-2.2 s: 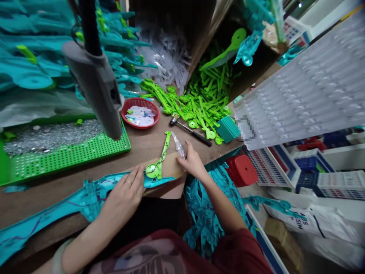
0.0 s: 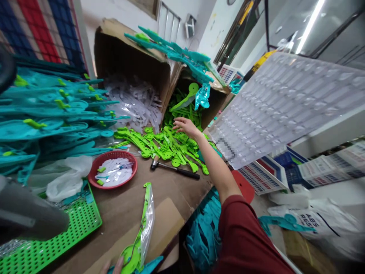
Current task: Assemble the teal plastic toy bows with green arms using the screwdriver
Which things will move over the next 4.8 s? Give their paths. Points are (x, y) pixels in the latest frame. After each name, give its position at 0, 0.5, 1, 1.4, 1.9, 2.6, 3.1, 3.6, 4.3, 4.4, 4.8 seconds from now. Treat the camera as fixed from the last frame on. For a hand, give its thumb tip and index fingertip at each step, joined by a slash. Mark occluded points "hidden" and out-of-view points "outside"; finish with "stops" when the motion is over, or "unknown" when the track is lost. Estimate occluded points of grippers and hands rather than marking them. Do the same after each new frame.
green arm cover with round disc: hidden hidden (180, 171) (172, 193) (170, 197) (141, 228) (135, 235) (137, 235) (137, 233) (137, 232) (137, 238)
right hand: (175, 125)/(175, 124) (181, 137)/(182, 132) (194, 149)/(188, 144) (167, 209)/(167, 191) (166, 216)/(164, 198) outside/(132, 247) outside/(119, 268) outside/(124, 271) outside/(128, 269) outside/(127, 271) (129, 264)/(133, 236)

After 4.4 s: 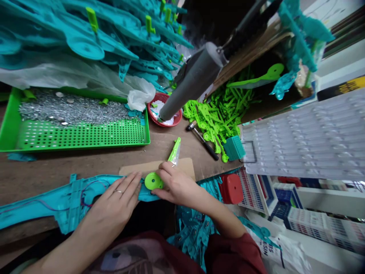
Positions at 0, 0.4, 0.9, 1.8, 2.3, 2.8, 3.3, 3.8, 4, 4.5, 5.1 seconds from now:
clear plastic blade insert: (176, 155) (175, 161) (174, 169) (175, 169) (176, 170) (175, 167) (175, 168) (163, 170) stops
green arm cover with round disc: (166, 164) (167, 167) (167, 168) (168, 169) (167, 171) (167, 170) (167, 169) (159, 173) (159, 173) (156, 169) (156, 170)
gray electric screwdriver: (193, 80) (193, 80) (193, 80) (193, 80) (193, 80) (193, 80) (193, 80) (188, 90) (172, 80) (159, 90) (170, 89)
left hand: (131, 199)/(141, 184) (131, 205)/(149, 189) (129, 209)/(148, 189) (171, 174)/(168, 169) (172, 171)/(171, 174) (168, 167)/(164, 176) (170, 172)/(168, 169) (144, 155)/(138, 156) (122, 134)/(124, 126) (150, 202)/(159, 189) (140, 202)/(153, 186)
right hand: (151, 193)/(156, 180) (163, 176)/(166, 163) (180, 139)/(181, 139) (184, 140)/(183, 141) (184, 142)/(179, 144) (182, 142)/(178, 144) (180, 139)/(178, 144) (178, 119)/(178, 109) (144, 103)/(145, 100) (131, 95)/(142, 88) (140, 91)/(153, 82)

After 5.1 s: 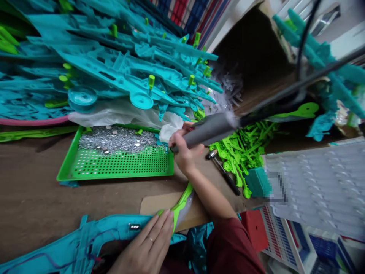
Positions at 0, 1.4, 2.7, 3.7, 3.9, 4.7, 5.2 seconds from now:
teal plastic toy bow: (84, 242) (84, 242) (84, 242) (84, 242) (84, 242) (84, 242) (91, 228)
green arm cover with round disc: (179, 207) (175, 208) (177, 208) (174, 207) (175, 207) (179, 204) (166, 237)
gray electric screwdriver: (205, 132) (196, 128) (234, 211) (184, 124) (278, 187) outside (246, 194)
left hand: (160, 245)/(173, 224) (159, 249)/(171, 227) (157, 242)/(171, 223) (158, 234)/(169, 216) (159, 233)/(169, 217) (162, 235)/(168, 222) (56, 257)/(99, 234)
right hand: (178, 132)/(188, 121) (167, 131)/(177, 123) (193, 209)/(200, 197) (156, 125)/(167, 116) (216, 177)/(219, 166) (167, 267)/(175, 259) outside/(159, 244)

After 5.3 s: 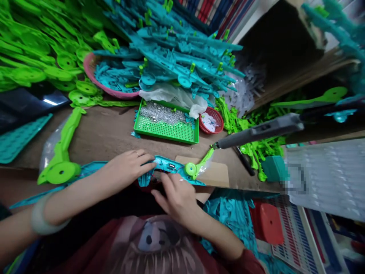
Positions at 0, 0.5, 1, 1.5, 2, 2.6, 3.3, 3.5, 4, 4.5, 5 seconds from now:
teal plastic toy bow: (145, 169) (144, 165) (144, 164) (145, 165) (145, 165) (145, 164) (147, 163) stops
green arm cover with round disc: (200, 164) (199, 166) (205, 156) (200, 160) (198, 160) (200, 155) (206, 162) (206, 165) (208, 164) (207, 162) (204, 163)
left hand: (140, 166)/(155, 165) (150, 175)/(156, 169) (148, 177)/(154, 170) (144, 180)/(157, 170) (145, 180)/(159, 170) (143, 176)/(157, 169) (153, 171)/(159, 168) (155, 170)/(161, 165) (150, 168)/(160, 163) (156, 166)/(161, 164) (159, 167)/(164, 167)
right hand: (158, 192)/(161, 179) (162, 174)/(153, 168) (161, 164)/(152, 164) (160, 159)/(159, 162) (160, 158)/(158, 161) (159, 159)/(159, 161) (174, 176)/(170, 172) (166, 175)/(165, 170) (168, 169)/(165, 166) (167, 168)/(164, 169) (173, 173)/(168, 170)

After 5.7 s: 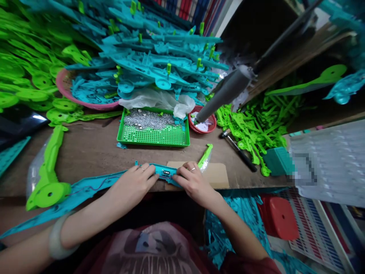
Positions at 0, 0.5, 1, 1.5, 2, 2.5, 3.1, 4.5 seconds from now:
left hand: (147, 179)/(157, 176) (155, 181)/(162, 179) (161, 180)/(167, 181) (161, 181)/(168, 180) (160, 181)/(172, 180) (161, 181)/(168, 180) (161, 178)/(162, 184) (161, 181)/(163, 184)
right hand: (177, 180)/(173, 179) (177, 174)/(174, 175) (173, 171)/(173, 173) (172, 172)/(174, 173) (170, 172)/(173, 173) (177, 176)/(179, 178) (174, 184)/(176, 186) (175, 174)/(172, 176)

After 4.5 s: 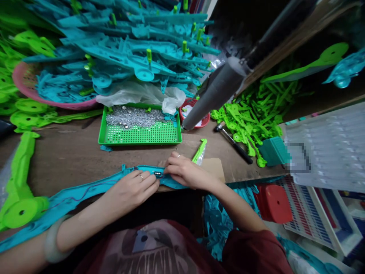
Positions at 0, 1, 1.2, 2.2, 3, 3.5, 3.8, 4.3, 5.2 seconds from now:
clear plastic blade insert: (201, 156) (199, 158) (199, 158) (197, 163) (196, 161) (196, 165) (198, 164) (197, 160) (190, 158)
green arm cover with round disc: (197, 156) (195, 157) (195, 158) (192, 160) (190, 162) (190, 165) (191, 165) (190, 162) (184, 161)
left hand: (151, 184)/(155, 186) (150, 184)/(156, 183) (149, 184)/(154, 186) (151, 183)/(155, 185) (150, 181)/(155, 183) (149, 183)/(157, 181) (130, 193)/(144, 184) (119, 201)/(132, 192) (124, 194)/(132, 189)
right hand: (166, 175)/(164, 177) (164, 171)/(167, 172) (165, 171)/(169, 171) (170, 177)/(166, 176) (164, 192)/(163, 175) (162, 191)/(162, 183) (161, 191)/(161, 183) (164, 191)/(159, 185) (138, 183)/(134, 177)

